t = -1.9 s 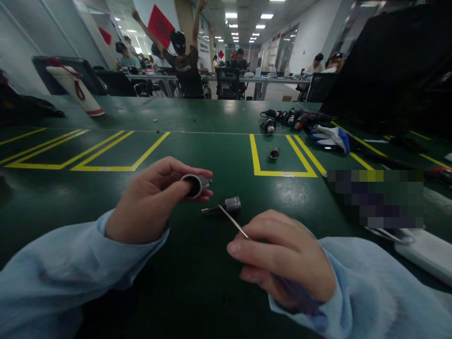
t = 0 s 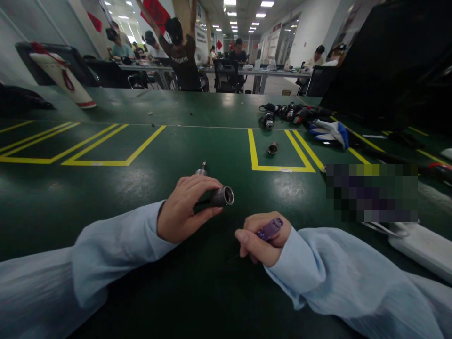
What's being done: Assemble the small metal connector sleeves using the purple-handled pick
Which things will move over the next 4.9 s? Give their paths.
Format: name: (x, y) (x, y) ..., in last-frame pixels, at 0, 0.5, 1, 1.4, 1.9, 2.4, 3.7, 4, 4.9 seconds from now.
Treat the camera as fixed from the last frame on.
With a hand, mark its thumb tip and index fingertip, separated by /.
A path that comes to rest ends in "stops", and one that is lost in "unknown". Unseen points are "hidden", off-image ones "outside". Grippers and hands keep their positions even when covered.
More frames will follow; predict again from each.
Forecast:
purple-handled pick: (258, 236) (269, 221) (265, 217) (269, 211) (268, 213) (266, 214) (262, 217) (268, 214) (265, 220)
metal connector sleeve with shank: (222, 197) (222, 209) (225, 219) (227, 231) (226, 244) (222, 239) hidden (188, 182) (208, 206)
left hand: (221, 208)/(223, 192) (221, 225)/(226, 204) (226, 234)/(234, 221) (230, 245)/(238, 231) (217, 268)/(232, 236) (217, 260)/(232, 229) (214, 220)/(233, 230) (191, 187)/(198, 171) (209, 222)/(220, 194)
right hand: (235, 235)/(244, 262) (246, 210)/(254, 239) (246, 204)/(254, 232) (251, 200)/(255, 227) (246, 204)/(257, 231) (247, 203)/(255, 230) (242, 208)/(253, 235) (247, 203)/(253, 230) (245, 214)/(237, 226)

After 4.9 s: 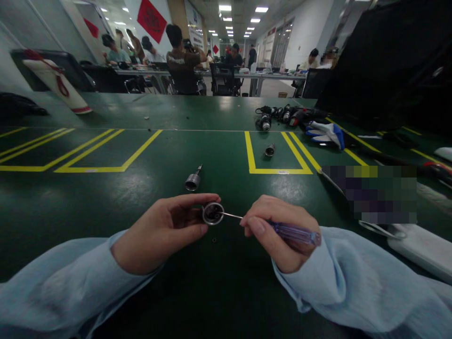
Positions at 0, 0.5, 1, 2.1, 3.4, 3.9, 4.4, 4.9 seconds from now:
purple-handled pick: (271, 227) (258, 238) (258, 238) (249, 267) (254, 260) (247, 283) (243, 291) (240, 297)
metal connector sleeve with shank: (212, 214) (214, 215) (216, 217) (209, 221) (211, 223) stops
left hand: (211, 229)/(222, 200) (215, 229)/(222, 202) (218, 230)/(222, 205) (213, 227)/(217, 209) (219, 228)/(223, 211) stops
right hand: (250, 221)/(242, 234) (239, 236)/(234, 246) (239, 236)/(230, 239) (234, 266)/(224, 266) (237, 262)/(229, 261) (229, 268)/(227, 275) (220, 270)/(223, 281) (220, 272)/(225, 284)

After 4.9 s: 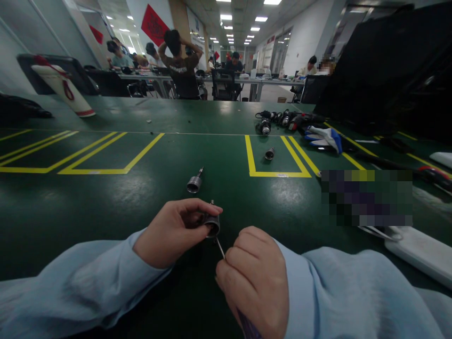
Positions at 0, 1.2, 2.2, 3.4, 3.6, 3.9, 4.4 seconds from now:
purple-handled pick: (237, 292) (245, 264) (247, 262) (243, 269) (244, 271) (245, 270) (244, 265)
right hand: (218, 268)/(223, 281) (229, 264)/(222, 263) (231, 262)/(224, 264) (228, 264)/(221, 269) (228, 267)/(221, 272) (228, 269)/(220, 270) (227, 260)/(220, 263)

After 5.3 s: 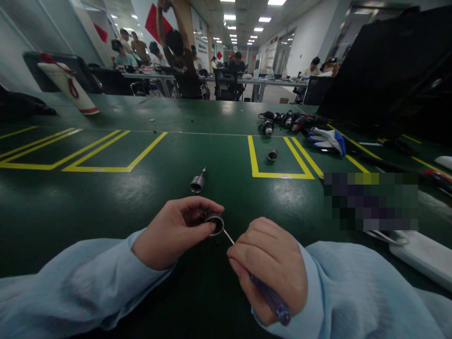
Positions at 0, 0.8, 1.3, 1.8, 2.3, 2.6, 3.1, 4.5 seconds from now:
purple-handled pick: (250, 273) (248, 236) (252, 232) (254, 249) (247, 265) (246, 270) (247, 274) (88, 325)
metal connector sleeve with shank: (214, 223) (210, 219) (212, 215) (217, 220) (215, 225) (215, 227) (215, 228) (125, 178)
left hand: (221, 229)/(224, 211) (217, 220)/(221, 207) (215, 220)/(218, 202) (219, 227)/(219, 209) (217, 231)/(224, 216) (214, 232)/(222, 222) (214, 230)/(221, 221) (123, 173)/(126, 170)
right hand: (234, 262)/(225, 262) (234, 234)/(233, 250) (239, 224)/(239, 241) (239, 246)/(230, 251) (231, 262)/(224, 261) (231, 269)/(223, 268) (231, 270)/(223, 268) outside

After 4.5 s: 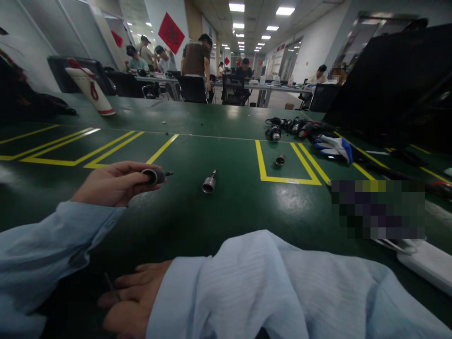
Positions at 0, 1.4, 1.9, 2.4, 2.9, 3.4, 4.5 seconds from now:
purple-handled pick: (121, 303) (287, 208) (287, 210) (272, 208) (270, 214) (268, 218) (263, 212)
metal connector sleeve with shank: (155, 175) (241, 201) (246, 188) (246, 188) (244, 192) (244, 192) (207, 159)
left hand: (154, 171)/(156, 168) (239, 209)/(241, 192) (244, 195)/(243, 181) (244, 195)/(243, 182) (246, 197)/(245, 187) (244, 195)/(246, 186) (207, 165)/(207, 156)
right hand: (119, 338)/(107, 317) (272, 200)/(271, 215) (277, 207)/(268, 207) (264, 205)/(257, 204) (261, 211)/(254, 209) (260, 215)/(253, 215) (254, 209)/(248, 207)

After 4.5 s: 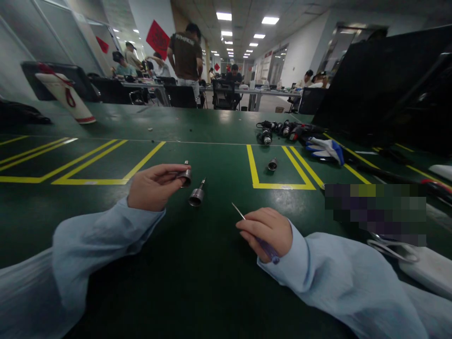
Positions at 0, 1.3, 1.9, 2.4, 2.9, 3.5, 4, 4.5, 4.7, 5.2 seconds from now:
purple-handled pick: (256, 234) (240, 192) (244, 218) (253, 211) (240, 242) (248, 236) (243, 227) (246, 230) (243, 228) (248, 233)
metal connector sleeve with shank: (197, 196) (222, 203) (221, 240) (203, 222) (205, 224) (207, 230) (206, 233) stops
metal connector sleeve with shank: (185, 176) (182, 188) stops
left hand: (190, 180)/(190, 169) (183, 187)/(186, 167) (227, 248)/(235, 227) (218, 225)/(213, 220) (217, 224)/(209, 228) (218, 230)/(211, 234) (221, 235)/(212, 238) stops
right hand: (245, 232)/(238, 228) (223, 204)/(233, 195) (228, 241)/(236, 225) (255, 208)/(241, 210) (232, 245)/(220, 244) (235, 235)/(227, 242) (239, 222)/(233, 229) (238, 229)/(230, 239) (239, 224)/(232, 233) (239, 230)/(230, 241)

